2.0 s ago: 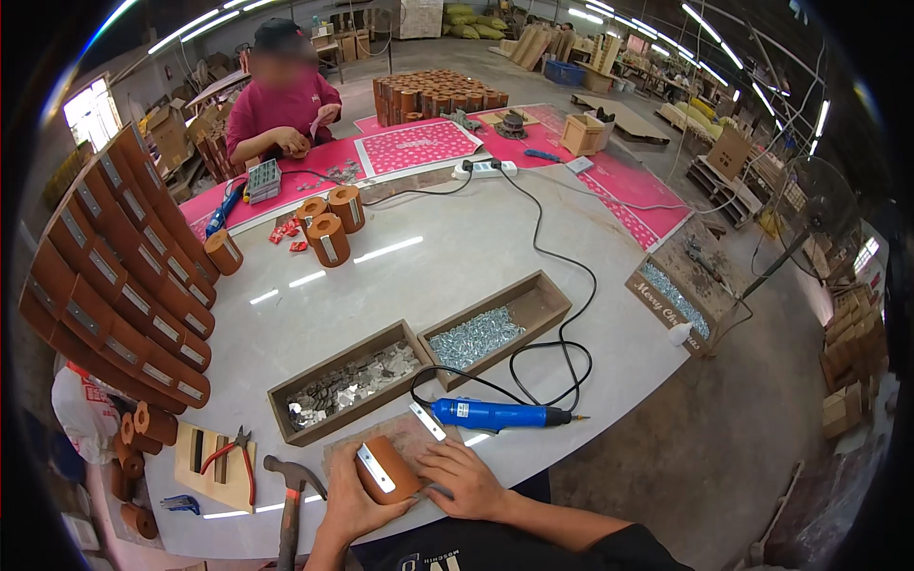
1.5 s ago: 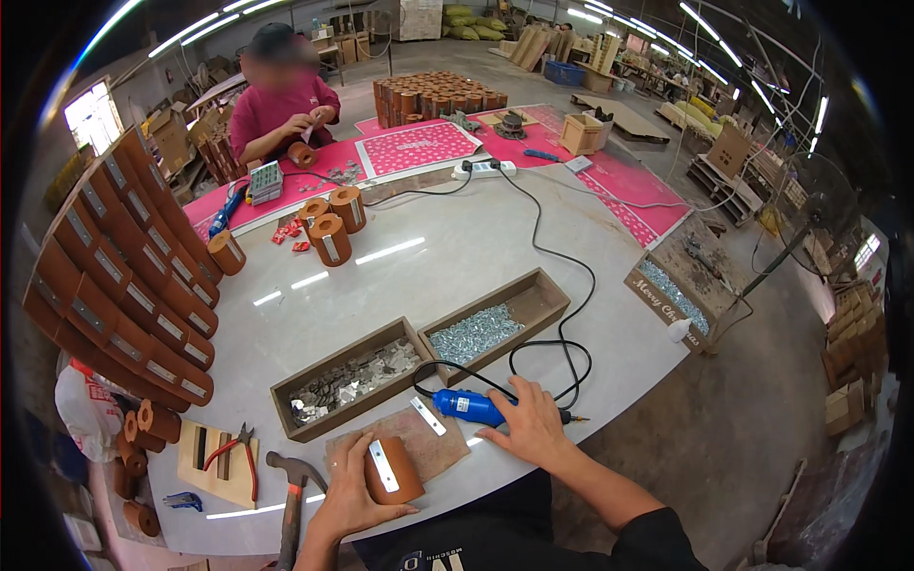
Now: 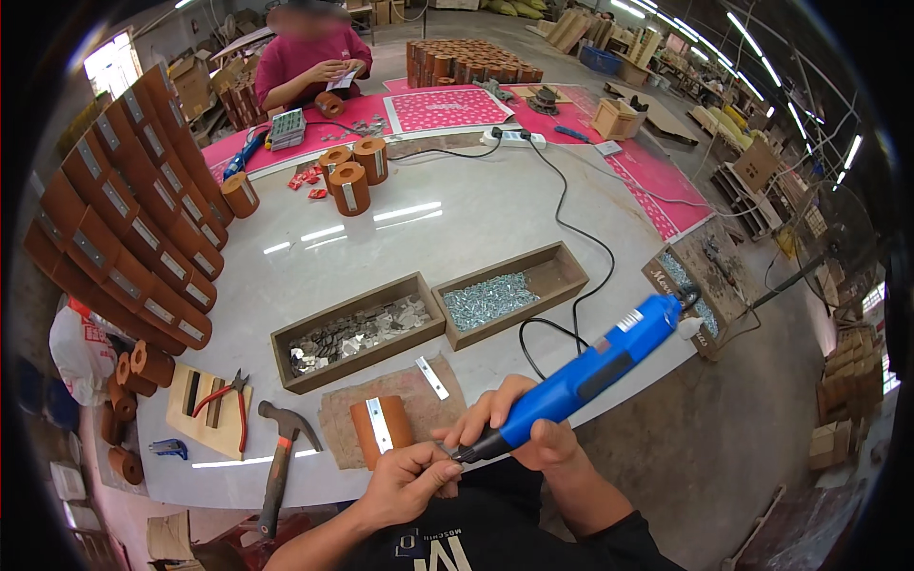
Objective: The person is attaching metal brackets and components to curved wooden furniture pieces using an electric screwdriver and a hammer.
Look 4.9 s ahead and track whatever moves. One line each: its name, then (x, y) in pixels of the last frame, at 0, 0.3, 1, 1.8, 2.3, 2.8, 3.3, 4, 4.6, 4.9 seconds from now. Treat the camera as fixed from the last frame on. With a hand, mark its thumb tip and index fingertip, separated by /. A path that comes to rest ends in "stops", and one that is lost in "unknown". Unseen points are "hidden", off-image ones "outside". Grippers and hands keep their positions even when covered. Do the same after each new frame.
blue electric screwdriver: (578, 383) (564, 401) (517, 402) (512, 414) (512, 416) (516, 431) (529, 451) (546, 477) (582, 417) (576, 375)
screwdriver bit with gold collar: hidden (450, 471) (458, 453) (445, 465) (447, 474) (446, 472) (459, 496) (468, 507) (359, 426) (361, 407)
left hand: (452, 464)/(452, 478) (446, 474)/(442, 486) (437, 481)/(434, 478) (424, 479)/(420, 468) (435, 485)/(423, 472) (435, 489)/(420, 475) (445, 510)/(428, 499) (450, 523)/(435, 511) (363, 434)/(357, 425) (371, 412)/(362, 406)
right hand: (552, 417)/(506, 405) (504, 469)/(489, 440) (499, 443)/(490, 412) (495, 442)/(487, 415) (500, 449)/(491, 421) (496, 471)/(492, 436) (494, 497)/(503, 463) (506, 537)/(510, 500) (509, 435)/(529, 409) (540, 382)/(556, 361)

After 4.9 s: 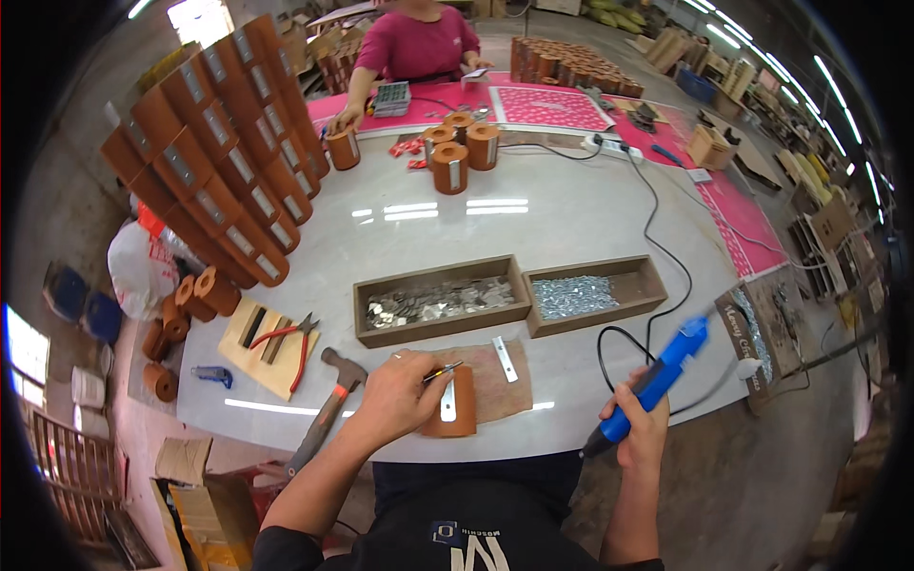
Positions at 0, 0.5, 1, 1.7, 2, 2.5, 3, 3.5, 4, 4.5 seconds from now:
blue electric screwdriver: (650, 388) (672, 320) stops
screwdriver bit with gold collar: (441, 371) (524, 271) (568, 215) (559, 222) (556, 222) (554, 224) (552, 225) (555, 222) (561, 211) (546, 233)
plain steel bit: hidden hidden hidden hidden (655, 149) (654, 149) (653, 141) (652, 132) (646, 157) (612, 231)
left hand: (448, 379)/(440, 371) (531, 280)/(521, 274) (567, 219)/(560, 213) (559, 225)/(552, 221) (559, 226)/(551, 222) (555, 228)/(549, 222) (553, 229)/(547, 223) (557, 225)/(549, 221) (562, 214)/(555, 209) (537, 235)/(538, 226)
right hand: (617, 387)/(633, 371) (661, 319)/(680, 303) (690, 281)/(687, 274) (651, 128)/(661, 124) (655, 139)/(660, 139) (652, 138)/(659, 141) (651, 143)/(656, 144) (652, 135)/(651, 136) (655, 164)/(645, 160) (629, 232)/(622, 227)

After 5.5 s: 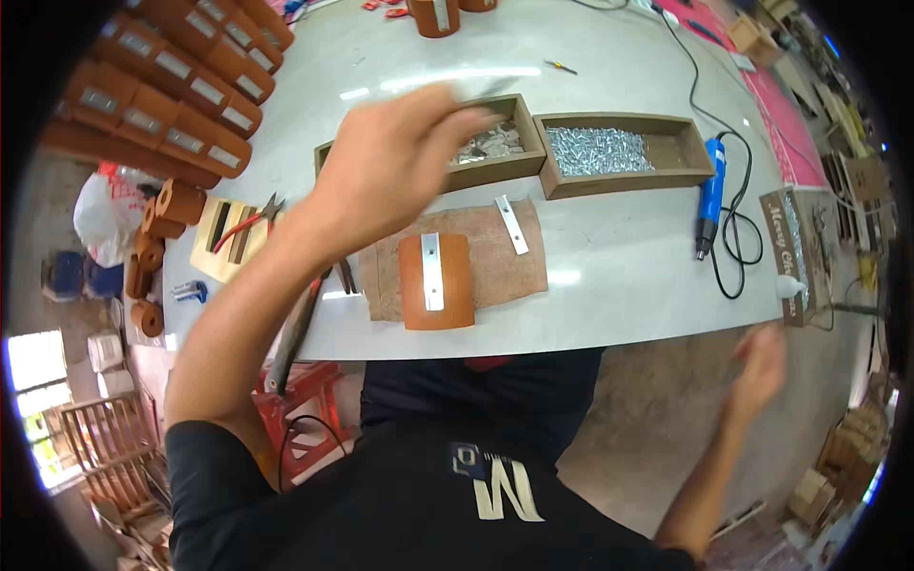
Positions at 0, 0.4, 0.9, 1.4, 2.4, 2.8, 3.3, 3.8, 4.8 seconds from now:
blue electric screwdriver: (710, 196) (710, 196) (710, 196) (710, 196) (694, 241) (635, 200) (688, 241) (717, 302) (710, 321)
plain steel bit: (483, 91) (362, 211) (360, 253) (306, 231) (570, 326) (517, 328) (545, 313) (547, 279) (536, 326)
left hand: (475, 122)/(466, 124) (359, 222)/(351, 236) (355, 262)/(349, 260) (310, 255)/(313, 236) (555, 341)/(564, 334) (505, 340)/(514, 331) (528, 327)/(537, 320) (528, 309)/(534, 305) (504, 345)/(500, 331)
right hand: (763, 333)/(754, 332) (548, 392)/(541, 400) (541, 406)/(541, 406) (625, 359)/(616, 361) (702, 241)/(754, 214) (624, 210)/(696, 149) (749, 189)/(707, 142) (667, 323)/(647, 264) (669, 374)/(676, 292)

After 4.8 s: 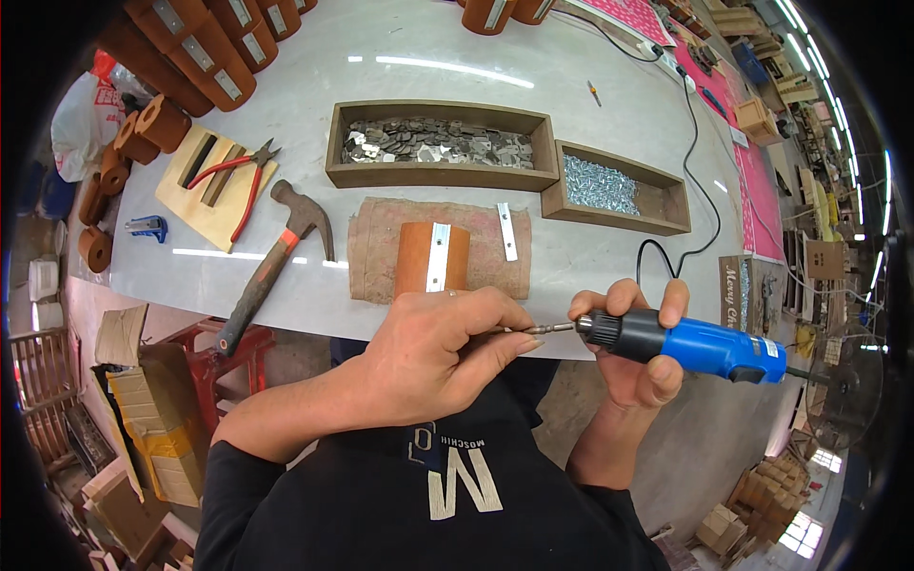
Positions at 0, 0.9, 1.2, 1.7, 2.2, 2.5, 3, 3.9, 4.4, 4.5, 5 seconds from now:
blue electric screwdriver: (688, 345) (681, 327) (681, 329) (682, 335) (681, 336) (681, 336) (664, 334) (653, 289) (650, 222) (651, 227) (646, 262)
brown wooden cylinder with metal bracket: (431, 260) (431, 260) (431, 260) (431, 260) (431, 260) (431, 260) (431, 260) (439, 274) (440, 272) (442, 279) (453, 275)
plain steel bit: (550, 328) (576, 326) (579, 328) (596, 339) (600, 342) hidden hidden (499, 332) (468, 292) (461, 283) (465, 303)
left hand: (519, 340)/(516, 327) (539, 341)/(538, 325) (538, 343)/(535, 327) (543, 358)/(538, 345) (552, 356)/(548, 349) (564, 357)/(542, 361) (545, 364)/(527, 349) (451, 339)/(444, 203) (453, 321)/(446, 221) (454, 328)/(444, 225) (467, 322)/(448, 222)
right hand: (655, 380)/(665, 321) (691, 361)/(691, 301) (689, 364)/(688, 307) (691, 374)/(690, 316) (692, 375)/(690, 316) (691, 377)/(691, 319) (667, 359)/(644, 303) (735, 290)/(712, 184) (655, 223)/(660, 153) (638, 222)/(652, 165) (660, 228)/(665, 166)

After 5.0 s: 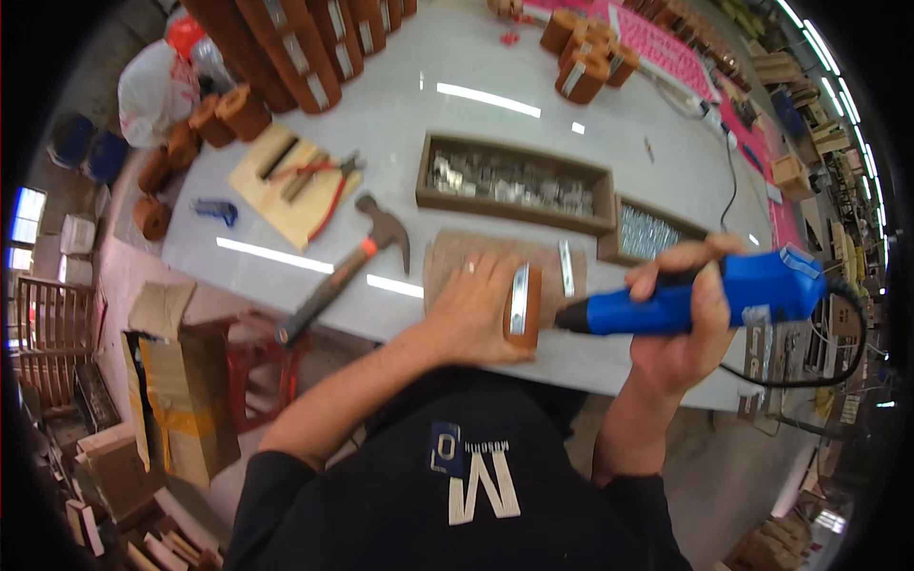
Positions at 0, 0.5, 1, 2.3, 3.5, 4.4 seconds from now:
blue electric screwdriver: (693, 301) (690, 280) (607, 315) (702, 279) (721, 318) (623, 334)
brown wooden cylinder with metal bracket: (517, 304) (518, 304) (522, 307) (529, 303) (476, 290) (294, 240)
plain steel bit: (548, 324) (552, 311) hidden (575, 312) (614, 341) hidden
left hand: (523, 347)/(518, 255) (525, 351)/(524, 260) (515, 354)/(519, 260) (529, 351)/(538, 259) (490, 341)/(484, 256) (305, 239)/(293, 200)
right hand: (704, 276)/(711, 228) (677, 255)/(694, 221) (566, 298)/(600, 279) (723, 247)/(717, 223) (730, 295)/(730, 270) (599, 328)/(607, 305)

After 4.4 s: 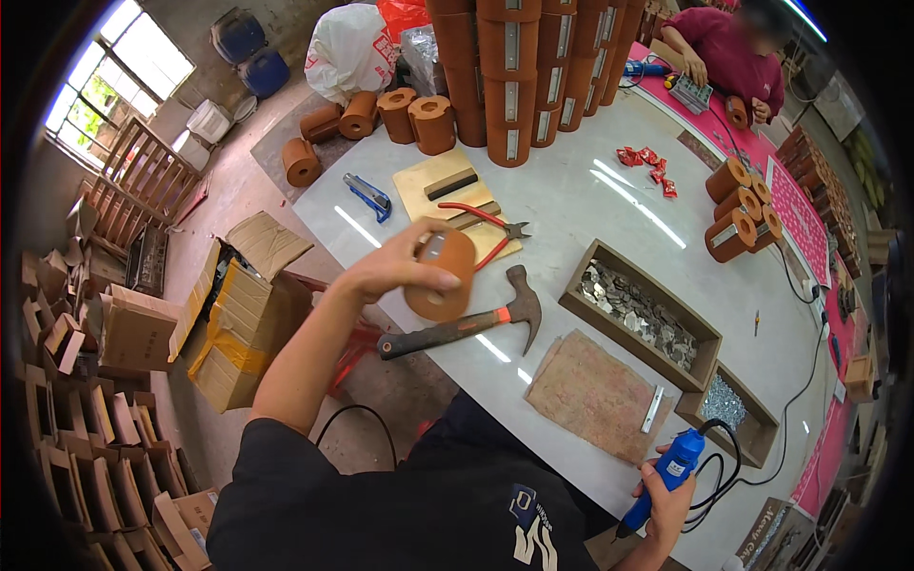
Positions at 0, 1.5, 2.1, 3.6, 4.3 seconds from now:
blue electric screwdriver: (663, 481) (662, 491) (608, 454) (672, 470) (693, 460)
brown wooden cylinder with metal bracket: (440, 274) (389, 242) (385, 233) stops
plywood jig board with two rails: (457, 204) (457, 204) (466, 197) (590, 485) (589, 410)
brown cloth mat: (596, 395) (596, 395) (596, 395) (664, 435) (689, 401)
left hand: (454, 282)/(450, 235) (437, 228)/(412, 172) (477, 203)/(477, 189) (605, 491)/(643, 470) (629, 452)/(643, 420)
right hand: (647, 468)/(662, 451) (650, 471)/(666, 459) (587, 465)/(623, 433) (657, 471)/(693, 454) (678, 441)/(700, 432)

